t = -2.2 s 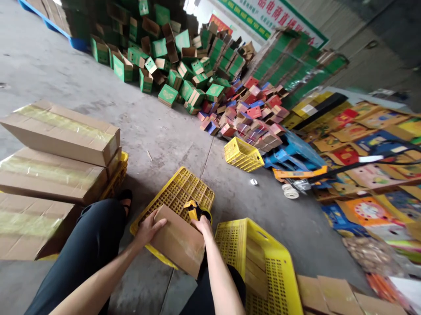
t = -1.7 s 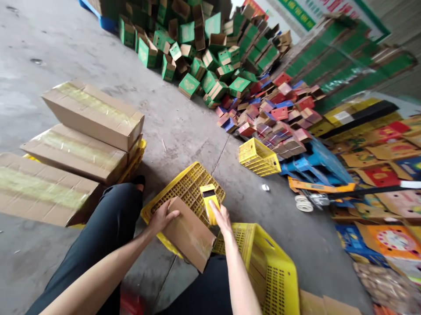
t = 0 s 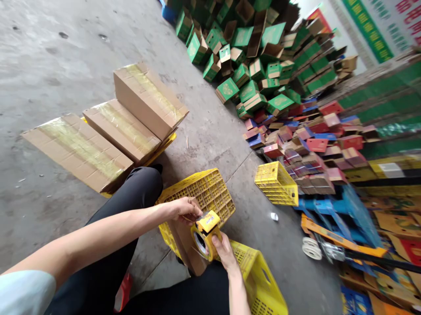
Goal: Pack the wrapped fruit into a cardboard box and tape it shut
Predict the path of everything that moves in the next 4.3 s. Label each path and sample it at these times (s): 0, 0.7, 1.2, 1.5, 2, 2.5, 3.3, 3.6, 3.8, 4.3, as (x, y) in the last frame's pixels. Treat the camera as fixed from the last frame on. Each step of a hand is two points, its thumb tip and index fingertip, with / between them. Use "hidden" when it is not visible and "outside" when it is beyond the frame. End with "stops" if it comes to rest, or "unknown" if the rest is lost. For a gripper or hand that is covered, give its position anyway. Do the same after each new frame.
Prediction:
yellow tape dispenser: (207, 235) (205, 232) (206, 233) (206, 233) (208, 240) (206, 240) (199, 231) stops
left hand: (206, 217)/(200, 214) (199, 211)/(196, 211) (205, 210)/(197, 212) (208, 207)/(195, 210) (199, 197)/(189, 200) (186, 182)/(179, 185) (173, 183)/(173, 185) (173, 188)/(172, 191) (175, 192)/(174, 195) (177, 197)/(176, 200)
right hand: (212, 235)/(207, 237) (209, 228)/(203, 233) (209, 229)/(204, 234) (210, 230)/(204, 235) (208, 234)/(206, 239) (204, 235)/(205, 241) (196, 225)/(200, 233) stops

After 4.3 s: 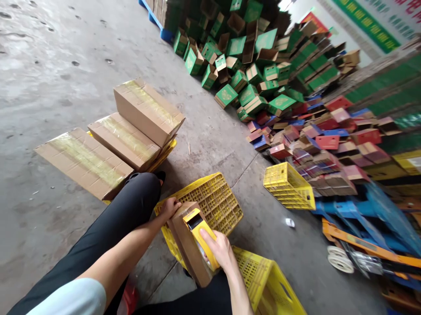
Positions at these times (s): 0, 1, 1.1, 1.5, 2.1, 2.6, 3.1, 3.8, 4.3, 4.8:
brown cardboard box: (190, 244) (192, 248) (193, 249) (210, 264) (233, 294) outside outside outside outside outside
yellow tape dispenser: (202, 238) (203, 238) (202, 237) (204, 237) (207, 247) (211, 256) (212, 264) (215, 269) (218, 281) (218, 278)
right hand: (200, 230)/(204, 240) (202, 231)/(205, 240) (201, 230)/(205, 240) (200, 230)/(203, 239) (204, 239)/(205, 251) (204, 245)/(208, 260) (207, 255)/(212, 269) (207, 259)/(213, 276) (213, 272)/(216, 285) (214, 267)/(216, 283)

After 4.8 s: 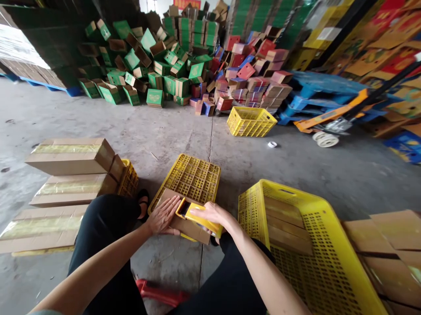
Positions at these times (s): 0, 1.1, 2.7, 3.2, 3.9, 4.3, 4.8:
brown cardboard box: (182, 221) (174, 212) (176, 211) (176, 211) (174, 206) stops
yellow tape dispenser: (200, 217) (196, 219) hidden (210, 230) (205, 228) (206, 229) (215, 235)
left hand: (179, 236)/(182, 202) (174, 234)/(183, 201) (186, 239)/(192, 206) (184, 241)/(191, 207) (177, 231)/(190, 207) (184, 242)/(194, 211) (184, 239)/(195, 213)

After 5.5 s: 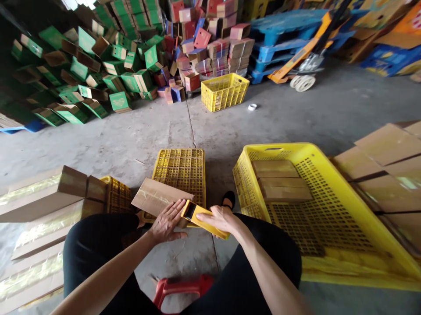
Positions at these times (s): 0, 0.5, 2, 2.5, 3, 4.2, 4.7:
brown cardboard box: (162, 202) hidden (186, 212) (147, 226) (157, 222) (150, 222) (154, 216)
yellow tape dispenser: (205, 220) (213, 222) (201, 214) (171, 203) (171, 208) (176, 212) (181, 211)
right hand: (196, 215)/(207, 224) (205, 218)/(214, 224) (185, 205)/(208, 217) (153, 196)/(171, 208) (157, 201)/(173, 211) (161, 209)/(182, 215) (165, 211)/(187, 216)

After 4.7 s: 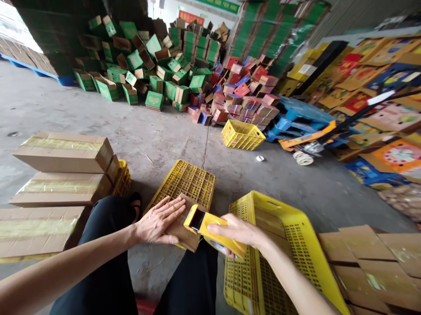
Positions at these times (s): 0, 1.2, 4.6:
brown cardboard box: (182, 225) (186, 224) (176, 232)
yellow tape dispenser: (216, 232) (227, 245) hidden
left hand: (178, 243)/(187, 206) (182, 257)/(195, 215) (162, 220)/(161, 203)
right hand: (205, 227)/(216, 238) (219, 241)/(227, 247) unknown

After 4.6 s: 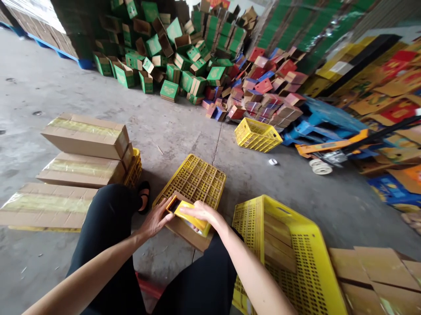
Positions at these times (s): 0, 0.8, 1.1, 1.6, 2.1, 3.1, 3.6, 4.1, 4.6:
yellow tape dispenser: hidden (195, 218) (195, 220) (198, 222) (199, 222) (203, 227) (204, 228) (215, 237) (214, 240)
left hand: (174, 214)/(174, 197) (179, 232)/(180, 204) (179, 235)/(180, 203) (183, 237)/(182, 205) (183, 238)/(183, 205) (187, 242)/(189, 210) (187, 244)/(189, 209) (187, 244)/(190, 210) (191, 254)/(197, 217)

